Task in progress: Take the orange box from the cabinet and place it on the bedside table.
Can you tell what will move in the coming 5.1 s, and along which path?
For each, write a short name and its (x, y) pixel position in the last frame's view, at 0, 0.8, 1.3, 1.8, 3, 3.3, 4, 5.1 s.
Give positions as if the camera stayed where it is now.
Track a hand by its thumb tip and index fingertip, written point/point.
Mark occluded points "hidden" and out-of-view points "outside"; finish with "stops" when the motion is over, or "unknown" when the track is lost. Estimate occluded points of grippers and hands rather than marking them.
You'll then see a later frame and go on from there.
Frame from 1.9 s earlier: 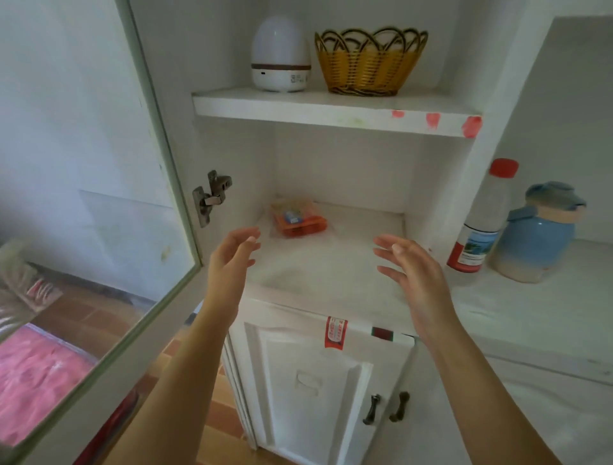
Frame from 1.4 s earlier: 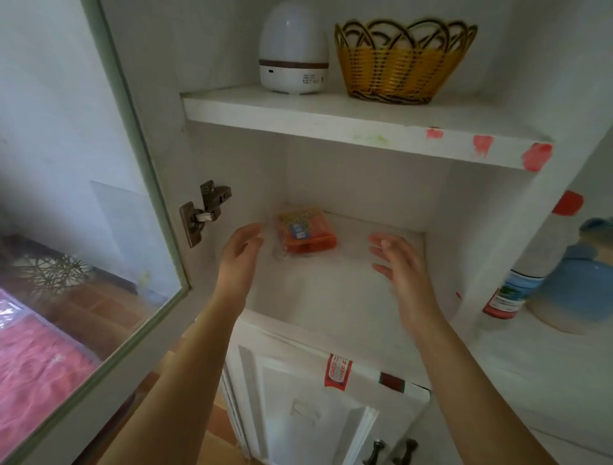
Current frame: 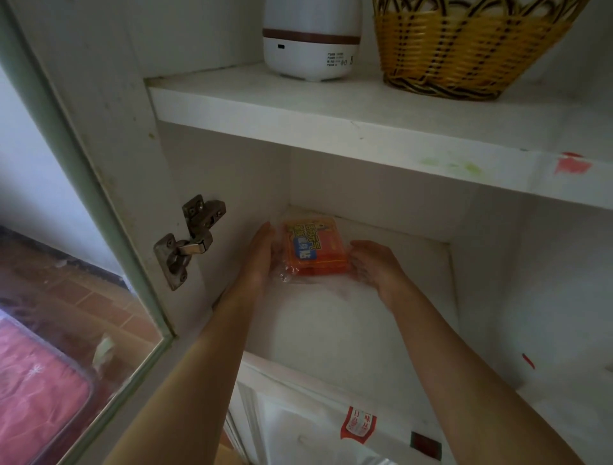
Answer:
orange box in clear plastic wrap: (313, 246) (322, 286) (325, 311) (342, 351) hidden hidden hidden hidden
left hand: (272, 226)/(281, 227) (285, 269)/(275, 253) (274, 299)/(277, 275) (274, 352)/(283, 318) unknown
right hand: (348, 253)/(346, 245) (354, 295)/(358, 299) (359, 317)/(362, 327) (376, 355)/(374, 364) unknown

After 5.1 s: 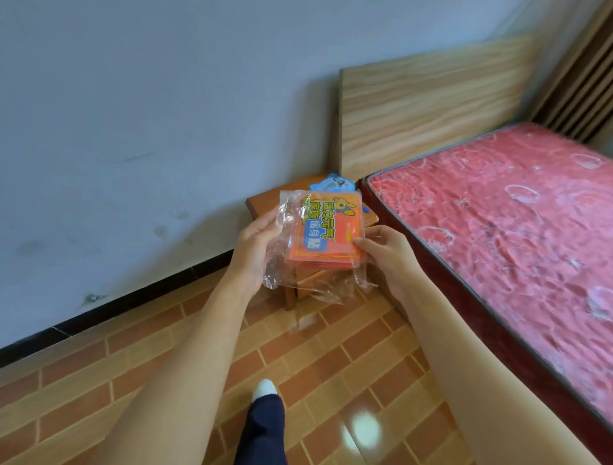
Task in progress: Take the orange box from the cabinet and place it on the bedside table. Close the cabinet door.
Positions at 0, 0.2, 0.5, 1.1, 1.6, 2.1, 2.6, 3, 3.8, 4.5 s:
orange box in clear plastic wrap: (326, 228) (299, 188) (286, 152) (302, 134) (299, 154) (299, 183) (299, 196) (298, 196) (300, 153) hidden
left hand: (281, 225)/(286, 205) (264, 191)/(269, 175) (259, 159)/(264, 145) (279, 142)/(280, 136) (280, 157)/(283, 152) (284, 184)/(287, 180) (284, 196)/(286, 193) (283, 193)/(283, 191) (302, 121)/(305, 118) (426, 105)/(440, 101)
right hand: (352, 240)/(355, 239) (326, 203)/(329, 202) (311, 170)/(313, 169) (319, 145)/(320, 143) (312, 166)/(313, 160) (313, 193)/(312, 186) (313, 205)/(310, 199) (313, 204)/(309, 201) (341, 132)/(342, 125) (484, 124)/(507, 114)

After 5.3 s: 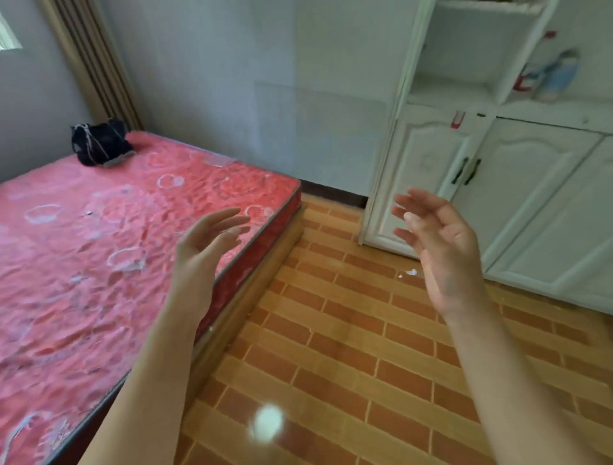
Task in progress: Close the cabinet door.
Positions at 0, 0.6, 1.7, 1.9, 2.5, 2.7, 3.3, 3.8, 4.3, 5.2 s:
white cabinet door with glass pane: (414, 48) (414, 48) (414, 48) (414, 48) (414, 48) (414, 48) (414, 48) outside outside outside
left hand: (240, 229)/(243, 208) (327, 105)/(334, 84) (381, 48)/(388, 33) (388, 40)/(395, 26) (383, 24)/(388, 13) (385, 11)/(389, 1) (389, 13)/(393, 2) (397, 16)/(401, 7) (412, 21)/(416, 11) (437, 30)/(442, 18)
right hand: (405, 216)/(406, 191) (545, 144)/(562, 104) (499, 63)/(507, 41) (498, 54)/(504, 35) (461, 38)/(466, 22) (451, 33)/(455, 18) (415, 30)/(430, 11) (410, 36)/outside (423, 37)/outside (477, 40)/(491, 2)

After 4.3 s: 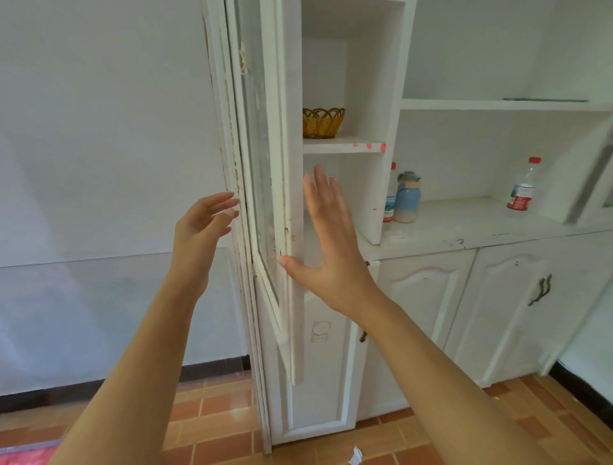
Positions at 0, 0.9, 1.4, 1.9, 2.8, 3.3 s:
white cabinet door with glass pane: (268, 134) (307, 141) (340, 137) (345, 126) (336, 126) (334, 127)
left hand: (233, 209)/(236, 192) (291, 214)/(291, 194) (323, 199)/(324, 176) (329, 189)/(328, 164) (325, 187)/(322, 163) (324, 187)/(322, 165)
right hand: (274, 253)/(304, 171) (375, 228)/(382, 172) (414, 206)/(415, 158) (396, 187)/(406, 147) (381, 175)/(391, 143) (380, 174)/(387, 143)

